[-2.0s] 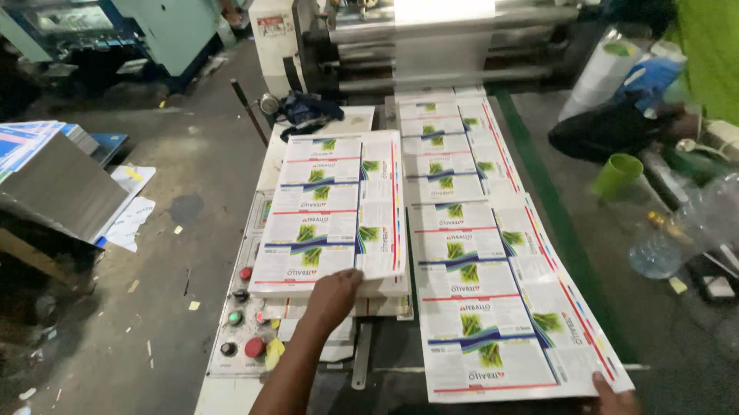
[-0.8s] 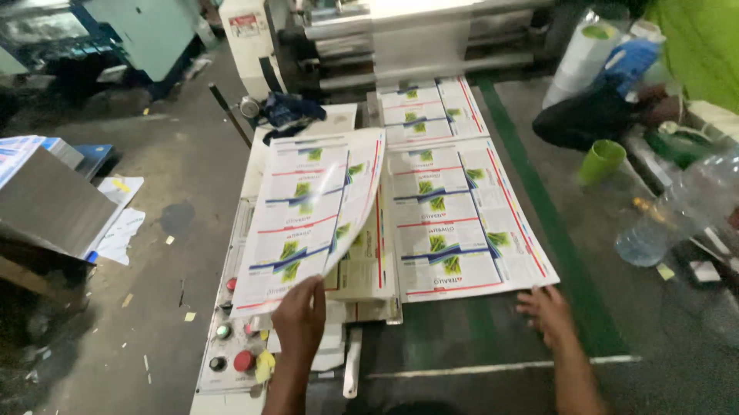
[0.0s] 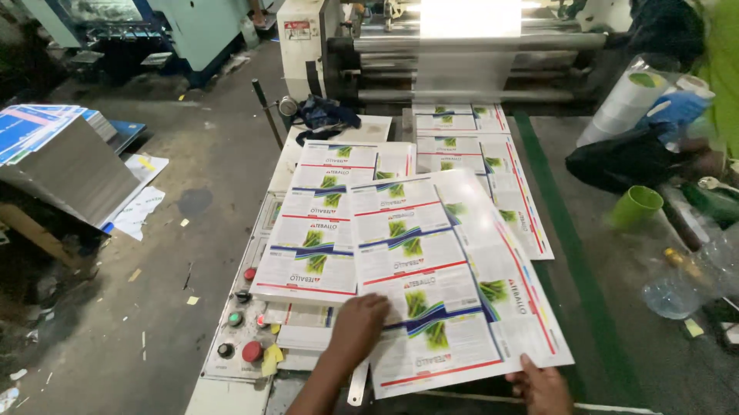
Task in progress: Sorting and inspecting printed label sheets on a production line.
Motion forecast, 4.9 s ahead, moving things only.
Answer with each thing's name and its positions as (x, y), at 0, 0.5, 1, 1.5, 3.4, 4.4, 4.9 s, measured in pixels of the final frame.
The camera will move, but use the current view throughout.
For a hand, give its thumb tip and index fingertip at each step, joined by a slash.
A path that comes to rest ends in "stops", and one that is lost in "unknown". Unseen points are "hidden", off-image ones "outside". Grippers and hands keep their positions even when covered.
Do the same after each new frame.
printed label sheet: (448, 274) (468, 269) (482, 265) (493, 263) (467, 159) stops
printed label sheet: (323, 219) (334, 228) (339, 224) (342, 225) hidden (490, 181) (490, 181)
printed label sheet: hidden hidden hidden hidden (327, 229) (370, 252) (446, 300)
left hand: (383, 321)/(386, 313) (353, 313)/(350, 309) (340, 287)/(337, 289) (325, 286)/(323, 282) (350, 309)/(341, 312) (416, 346)/(418, 336) (379, 322)/(379, 310)

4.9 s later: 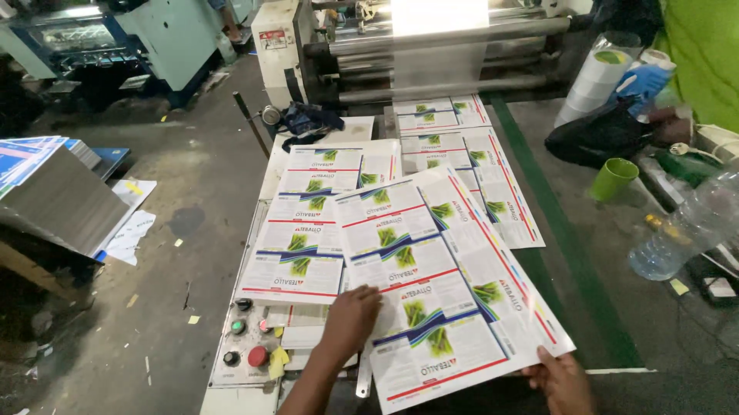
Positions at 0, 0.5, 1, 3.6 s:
printed label sheet: (445, 282) (508, 299) (502, 288) (457, 139)
printed label sheet: (314, 219) (344, 217) (355, 207) hidden
left hand: (381, 309)/(381, 298) (350, 291)/(349, 291) (349, 288)/(347, 288) (338, 268)/(336, 262)
right hand: (537, 347)/(532, 343) (602, 392)/(599, 388) (580, 383)/(578, 374) unknown

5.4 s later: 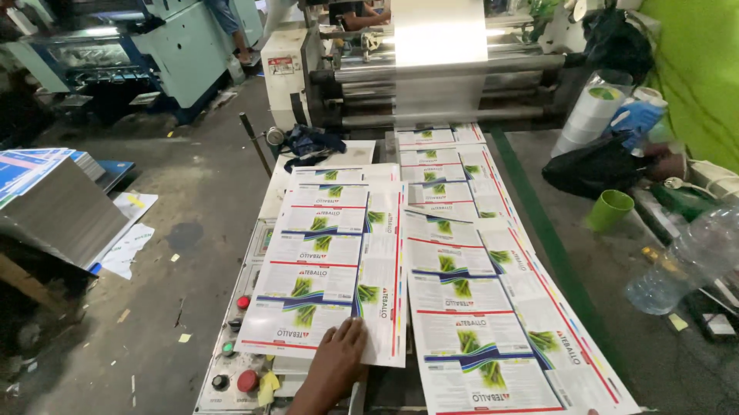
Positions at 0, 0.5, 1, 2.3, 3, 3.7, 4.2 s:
printed label sheet: hidden (507, 335) (497, 295) (491, 199) stops
printed label sheet: (329, 265) (358, 256) (360, 259) (479, 320) (508, 330) (492, 284) (476, 192)
printed label sheet: hidden hidden hidden (327, 244) (336, 242) (335, 261) (389, 287)
left hand: (360, 366)/(362, 331) (344, 315)/(342, 312) (337, 314)/(332, 313) (363, 335)/(352, 303) (332, 295)/(332, 295) (308, 284)/(306, 285) (432, 375)/(438, 358)

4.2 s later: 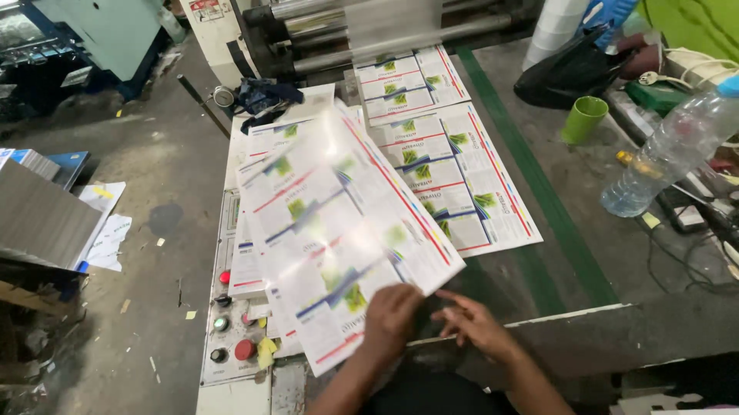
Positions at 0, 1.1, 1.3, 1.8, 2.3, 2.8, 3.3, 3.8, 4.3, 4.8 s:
printed label sheet: (341, 236) (487, 257) (480, 257) (466, 233) (403, 112) stops
printed label sheet: hidden (299, 213) (297, 219) (300, 228) (366, 245) (437, 244) (487, 259) (482, 261) (464, 235) (458, 204)
printed label sheet: hidden hidden hidden hidden (276, 195) (276, 195) (289, 208) (304, 213) (296, 218) (309, 216)
left hand: (415, 309)/(418, 293) (311, 275)/(312, 268) (299, 269)/(297, 267) (312, 277)/(310, 271) (424, 322)/(426, 303) (350, 282)/(336, 254) (330, 269)/(329, 265) (327, 269)/(326, 268) (317, 269)/(315, 271) (353, 282)/(348, 278)
right hand: (449, 311)/(440, 297) (575, 340)/(572, 331) (567, 336)/(565, 327) (541, 302)/(537, 303) (460, 315)/(452, 310) (534, 311)/(529, 306) (577, 333)/(575, 323) (572, 345)/(570, 339) (538, 308)/(536, 304) (519, 311)/(513, 301)

